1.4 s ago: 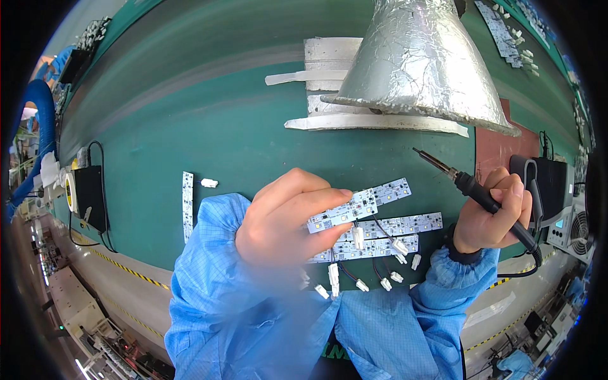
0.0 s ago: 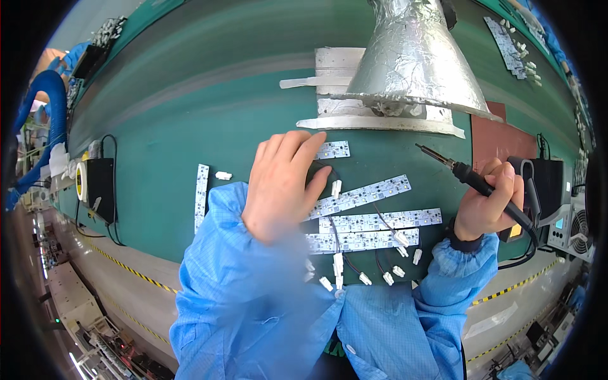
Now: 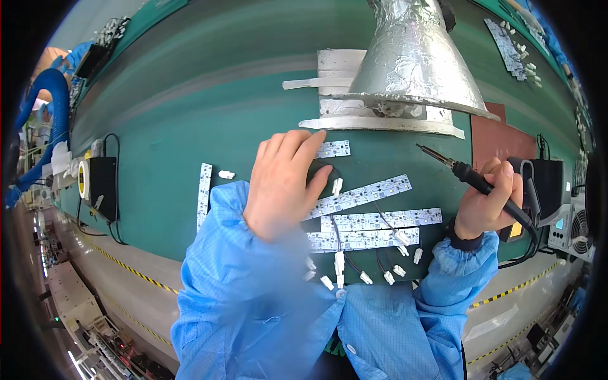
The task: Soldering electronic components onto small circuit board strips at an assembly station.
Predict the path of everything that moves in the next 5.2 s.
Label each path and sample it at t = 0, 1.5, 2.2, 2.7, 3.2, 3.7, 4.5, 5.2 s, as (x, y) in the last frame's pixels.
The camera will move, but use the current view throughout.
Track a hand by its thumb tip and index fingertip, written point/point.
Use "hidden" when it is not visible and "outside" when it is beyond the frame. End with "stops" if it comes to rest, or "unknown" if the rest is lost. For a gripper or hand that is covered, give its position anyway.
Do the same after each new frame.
black soldering iron: (480, 184) (473, 237) (467, 253) (468, 262) (493, 259) (484, 267) (492, 266) (501, 262)
small circuit board piece with connector: (321, 150) (311, 155) (310, 155) (404, 235) (550, 79) (501, 43) (524, 41) (524, 41)
left hand: (322, 169)/(324, 137) (327, 154)/(323, 136) (310, 161)/(308, 141) (355, 217)/(363, 188) (525, 72)/(517, 55) (491, 46)/(484, 33) (501, 37)/(501, 26) unknown
right hand: (507, 165)/(491, 184) (482, 247)/(475, 238) (473, 265)/(467, 257) (468, 272)/(470, 263) (471, 269)/(480, 265) (465, 275)/(474, 270) (473, 277)/(482, 268) (479, 268)/(489, 265)

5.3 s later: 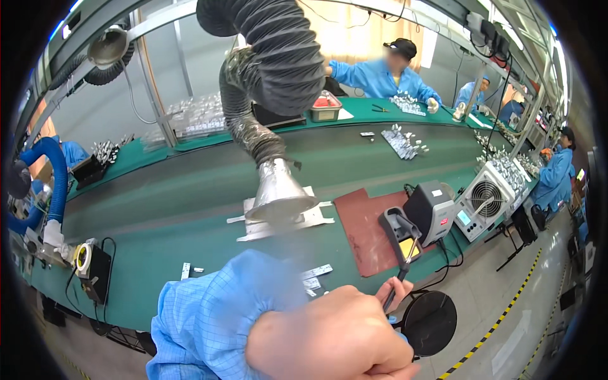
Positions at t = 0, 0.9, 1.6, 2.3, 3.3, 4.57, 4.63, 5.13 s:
black soldering iron: (399, 279) (365, 215) (359, 232) (359, 227) (361, 228) (296, 258) (293, 259) (287, 260)
white circuit board strip with connectors: hidden (271, 271) (269, 261) (274, 265) (261, 263) (277, 252) stops
left hand: (409, 372)/(360, 371) (263, 276)/(259, 265) (259, 276)/(259, 267) (254, 285)/(251, 272) (248, 270)/(249, 264) (265, 270)/(268, 255) stops
right hand: (386, 284)/(393, 278) (368, 198)/(360, 207) (362, 216)/(353, 228) (368, 209)/(356, 226) (369, 210)/(357, 225) (311, 251)/(309, 261) (307, 252)/(306, 263) (298, 253)/(299, 263)

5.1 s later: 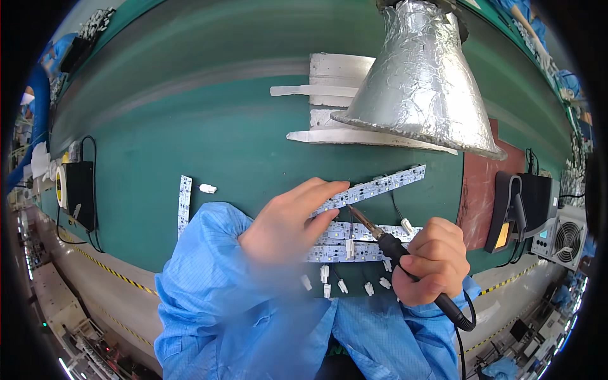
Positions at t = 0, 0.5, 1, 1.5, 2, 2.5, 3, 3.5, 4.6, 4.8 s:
black soldering iron: (399, 255) (399, 254) (399, 254) (431, 254) (442, 231) (441, 230) (483, 220) (472, 213) (494, 215) (502, 217)
left hand: (332, 212)/(345, 183) (332, 213)/(344, 184) (332, 213)/(344, 184) (331, 213)/(343, 184) (329, 211)/(342, 185) (328, 213)/(342, 184) (327, 212)/(340, 184) (321, 211)/(333, 186) (321, 213)/(332, 186) (324, 215)/(336, 189)
right hand: (436, 278)/(414, 261) (434, 276)/(414, 261) (435, 275)/(413, 262) (470, 273)/(444, 256) (480, 235)/(453, 231) (478, 234)/(451, 230) (523, 223)/(492, 227) (506, 207)/(478, 212) (530, 219)/(502, 218) (541, 228)/(515, 218)

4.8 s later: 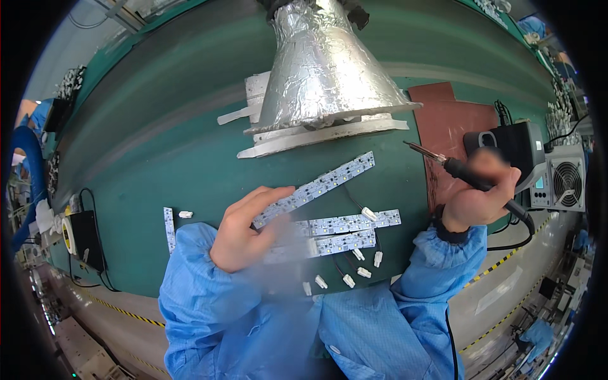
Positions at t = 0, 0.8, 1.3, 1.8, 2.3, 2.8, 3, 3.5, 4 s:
black soldering iron: (469, 177) (464, 194) (465, 189) (479, 177) (469, 249) (455, 244) (464, 243) (460, 242) (462, 235)
white circuit board strip with connectors: (315, 188) (364, 252) (370, 269) (325, 181) hidden hidden hidden (282, 165) (153, 206)
small circuit board piece with connector: hidden hidden (412, 239) (427, 208) (472, 92) (481, 33) stops
left hand: (283, 219)/(287, 193) (298, 266)/(321, 246) (361, 264)/(389, 245) (398, 223)/(431, 187) (467, 89)/(459, 80) (507, 22)/outside (483, 86)/(491, 61) (263, 188)/(261, 163) (160, 229)/(148, 217)
right hand: (518, 176)/(484, 174) (474, 218)/(469, 186) (486, 204)/(478, 179) (487, 193)/(483, 171) (454, 263)/(464, 252) (442, 257)/(453, 246) (448, 257)/(456, 246) (453, 254)/(460, 241) (458, 253)/(465, 237)

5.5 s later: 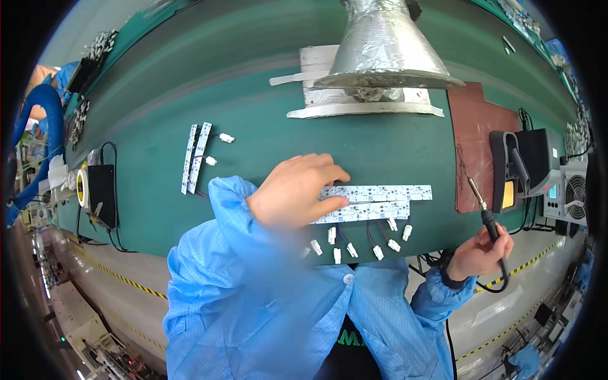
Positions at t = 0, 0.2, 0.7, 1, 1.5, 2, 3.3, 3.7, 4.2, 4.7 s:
black soldering iron: (491, 228) (513, 228) (507, 185) (496, 179) (495, 176) (489, 175) (387, 193) (386, 193) (434, 176) (427, 173)
long white circuit board strip: (351, 213) (351, 213) (351, 213) (351, 213) (364, 165) (352, 148) (360, 150) stops
long white circuit board strip: (376, 193) (375, 190) (369, 171) (366, 181) stops
left hand: (340, 196)/(343, 175) (340, 197)/(345, 181) (331, 191)/(338, 171) (324, 198)/(327, 168) (334, 187)/(339, 157) (331, 168)/(332, 144) (328, 170)/(340, 141) stops
right hand: (505, 238)/(496, 227) (541, 231)/(520, 239) (546, 186)/(520, 192) (535, 179)/(508, 185) (533, 177)/(508, 185) (529, 179)/(501, 184) (414, 198)/(403, 200) (412, 198)/(401, 199) (469, 173)/(447, 180) (455, 164)/(439, 175)

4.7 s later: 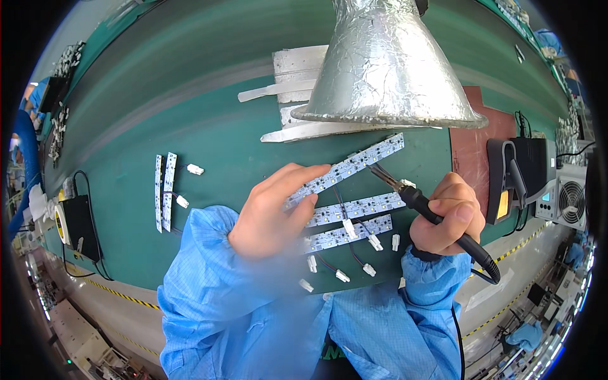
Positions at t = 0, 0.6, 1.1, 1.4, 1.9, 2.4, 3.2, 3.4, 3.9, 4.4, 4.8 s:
black soldering iron: (427, 209) (430, 208) (461, 188) (461, 186) (460, 185) (480, 185) (478, 177) (478, 173) (475, 176) stops
white circuit board strip with connectors: (168, 191) (168, 191) (168, 191) (168, 191) (168, 191) (168, 191) (168, 191) (168, 191) (171, 184) (232, 109) (227, 116)
short white circuit board strip: (158, 193) (158, 193) (158, 193) (158, 193) (158, 193) (158, 193) (158, 193) (158, 193) (160, 184) (219, 107) (217, 125)
long white circuit board strip: (346, 169) (347, 168) (346, 169) (346, 168) (346, 168) (346, 168) (156, 199) (199, 159) (246, 139) stops
left hand: (311, 197)/(324, 168) (312, 198)/(326, 168) (309, 198)/(321, 170) (307, 199)/(320, 170) (307, 199)/(321, 169) (308, 201)/(319, 168) (159, 257)/(152, 230) (206, 209)/(191, 187) (177, 198)/(156, 174) (239, 117)/(208, 98) (292, 235)/(290, 214)
right hand: (459, 203)/(438, 208) (469, 200)/(445, 207) (495, 176)/(468, 185) (493, 171)/(466, 183) (494, 169)/(466, 181) (515, 178)/(487, 187) (513, 166)/(491, 180) (511, 163)/(491, 174) (508, 163)/(488, 176) (507, 162)/(489, 171) (509, 165)/(485, 177)

